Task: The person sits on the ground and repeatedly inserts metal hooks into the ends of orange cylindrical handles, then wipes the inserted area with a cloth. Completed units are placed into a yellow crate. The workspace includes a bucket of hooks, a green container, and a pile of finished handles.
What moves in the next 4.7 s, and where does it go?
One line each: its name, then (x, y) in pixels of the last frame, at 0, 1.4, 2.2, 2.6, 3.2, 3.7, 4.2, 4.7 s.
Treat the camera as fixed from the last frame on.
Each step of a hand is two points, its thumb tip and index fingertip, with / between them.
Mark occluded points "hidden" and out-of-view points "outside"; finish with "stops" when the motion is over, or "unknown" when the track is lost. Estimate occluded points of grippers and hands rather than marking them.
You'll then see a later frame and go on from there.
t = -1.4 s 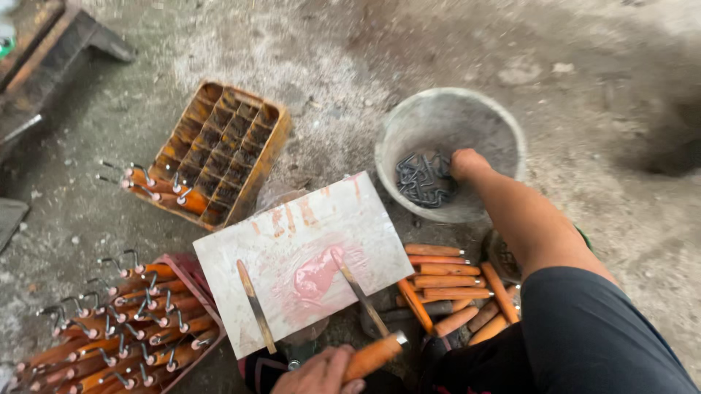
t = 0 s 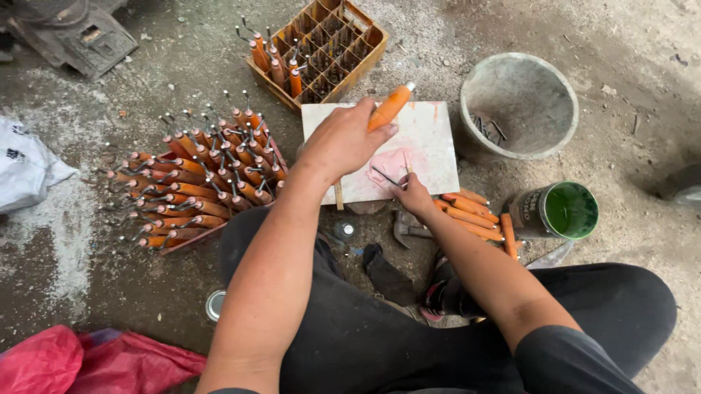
orange wooden handle: (388, 109) (384, 61) (386, 53) (403, 98) (433, 131) (435, 163) (428, 161) (368, 106)
bent metal hook: (388, 178) (403, 187) (406, 177) (498, 132) (506, 138) (494, 167) (471, 169) (404, 172)
left hand: (397, 128)/(373, 115) (389, 80)/(370, 67) (391, 69)/(376, 42) (417, 116)/(409, 85) (443, 150)/(441, 121) (440, 185)/(447, 158) (427, 184)/(434, 155) (373, 120)/(361, 100)
right hand: (394, 186)/(403, 183) (421, 186)/(424, 184) (413, 187)/(416, 193) (517, 159)/(509, 174) (523, 163)/(511, 180) (504, 190)/(517, 191) (473, 189)/(483, 188) (416, 179)/(412, 186)

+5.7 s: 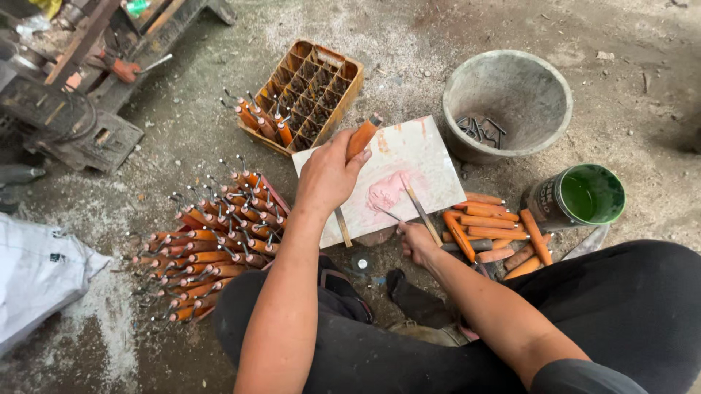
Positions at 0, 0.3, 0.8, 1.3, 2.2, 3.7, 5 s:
orange wooden handle: (360, 140) (354, 143) (374, 153) (389, 157) (403, 174) (379, 168) (347, 133)
bent metal hook: (391, 216) (384, 228) (431, 152) (425, 153) (441, 174) (443, 165) (392, 196)
left hand: (366, 149)/(352, 128) (363, 154)/(350, 132) (386, 164)/(374, 144) (401, 170)/(388, 148) (408, 190)/(405, 161) (394, 185)/(394, 158) (358, 141)/(342, 125)
right hand: (400, 219)/(400, 227) (397, 230)/(397, 239) (452, 169)/(451, 189) (443, 169)/(442, 186) (441, 187)/(454, 187) (456, 183)/(464, 183) (410, 206)/(410, 217)

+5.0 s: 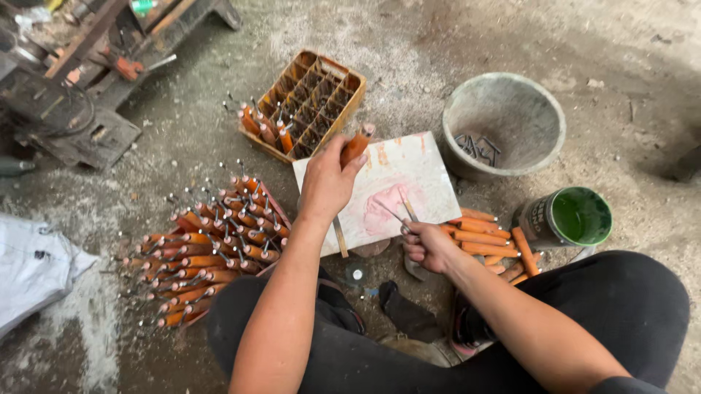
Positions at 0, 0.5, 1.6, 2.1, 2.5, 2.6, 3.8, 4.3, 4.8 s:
orange wooden handle: (353, 150) (378, 168) (381, 184) (391, 190) (392, 204) (395, 203) (389, 201) (391, 206) (401, 177)
bent metal hook: (391, 212) (426, 164) (441, 177) (429, 192) (440, 198) (441, 197) (432, 195) (421, 203) (378, 122)
left hand: (363, 158)/(348, 142) (389, 180)/(377, 163) (391, 197)/(391, 171) (397, 204)/(396, 180) (396, 217)/(399, 199) (397, 214)/(402, 198) (390, 208)/(395, 196) (394, 208)/(400, 202) (399, 159)/(389, 147)
right hand: (408, 223)/(409, 233) (442, 176)/(439, 195) (449, 194)/(462, 195) (430, 207)/(439, 202) (461, 209)/(463, 203) (458, 210)/(462, 203) (439, 209)/(446, 203) (426, 213)/(431, 206) (410, 182)/(406, 172)

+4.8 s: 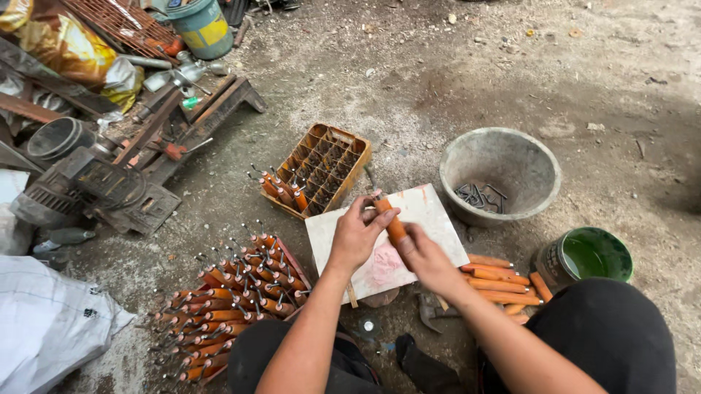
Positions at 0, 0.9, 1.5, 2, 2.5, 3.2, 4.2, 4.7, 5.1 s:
orange wooden handle: (394, 228) (397, 238) (393, 260) (393, 266) (402, 266) (401, 268) (401, 252) (365, 236) (371, 235)
bent metal hook: (371, 182) (379, 169) (370, 195) (377, 193) (382, 194) (383, 199) (386, 180) (348, 204) (369, 190)
left hand: (391, 212)/(383, 202) (397, 209)/(368, 180) (403, 223)/(381, 196) (413, 237)/(389, 199) (417, 244)/(394, 203) (420, 246)/(397, 207) (412, 217)/(384, 178) (380, 222)/(355, 188) (387, 220)/(374, 189)
right hand: (403, 232)/(400, 224) (416, 226)/(389, 247) (404, 245)/(383, 255) (405, 249)/(385, 258) (417, 245)/(392, 249) (413, 249)/(393, 266) (414, 228)/(390, 251) (499, 225)/(506, 225) (564, 285)/(565, 284)

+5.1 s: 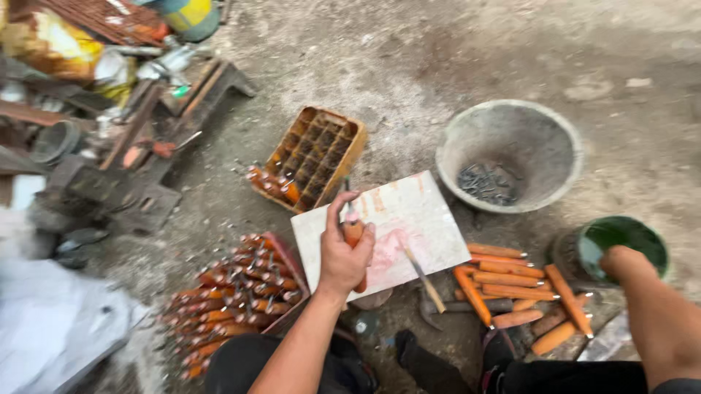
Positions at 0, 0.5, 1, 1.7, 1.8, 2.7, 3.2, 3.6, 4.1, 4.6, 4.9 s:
orange wooden handle: (355, 247) (362, 255) (375, 288) (365, 284) (365, 282) (362, 272) (363, 270) (366, 269) (361, 269) (372, 281) (374, 277)
bent metal hook: (349, 197) (356, 211) (376, 253) (368, 250) (366, 245) (357, 238) (357, 237) (358, 235) (352, 234) (370, 230) (375, 229)
left hand: (372, 229)/(356, 195) (380, 246)/(365, 213) (400, 284)/(386, 256) (386, 283)/(375, 248) (384, 277)/(371, 244) (388, 260)/(353, 233) (383, 261)/(355, 231) (387, 260)/(358, 229) (381, 259)/(352, 227) (398, 271)/(378, 232) (396, 272)/(380, 230)
right hand: (601, 268)/(603, 265) (631, 207)/(642, 227) (413, 311)/(394, 287) (391, 300)/(378, 282) (385, 306)/(373, 276) (367, 329)/(371, 265) (383, 310)/(389, 255) (372, 315)/(376, 257) (383, 302)/(386, 281) (381, 306)/(362, 282) (384, 303)/(363, 277)

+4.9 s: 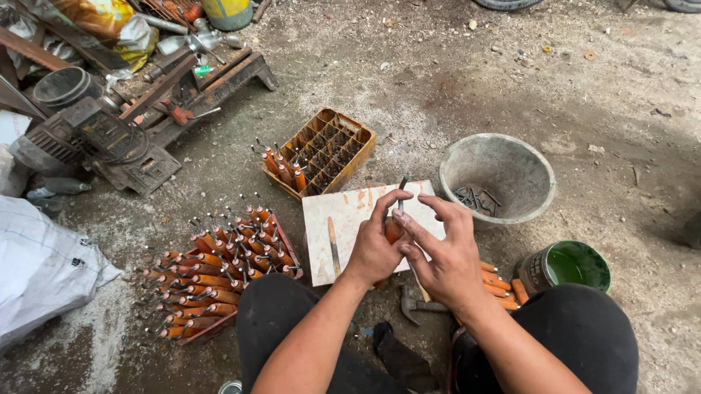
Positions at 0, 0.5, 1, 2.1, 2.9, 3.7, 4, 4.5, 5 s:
orange wooden handle: (392, 234) (399, 244) (402, 246) (399, 233) (404, 232) (401, 229) (403, 230) stops
bent metal hook: (401, 194) (420, 208) (420, 216) (406, 196) (403, 198) (402, 195) (405, 196) (411, 197) (413, 198)
left hand: (411, 233)/(407, 193) (413, 255)/(419, 209) (415, 256)/(424, 214) (415, 236)/(407, 195) (420, 228)/(405, 193) (421, 226)/(404, 192) (421, 227)/(407, 192) stops
right hand: (405, 248)/(400, 217) (416, 248)/(409, 228) (425, 247)/(415, 239) (410, 243)/(407, 219) (411, 245)/(421, 210) (402, 252)/(417, 208) (407, 250)/(418, 206) (410, 245)/(411, 216) (414, 239)/(433, 203)

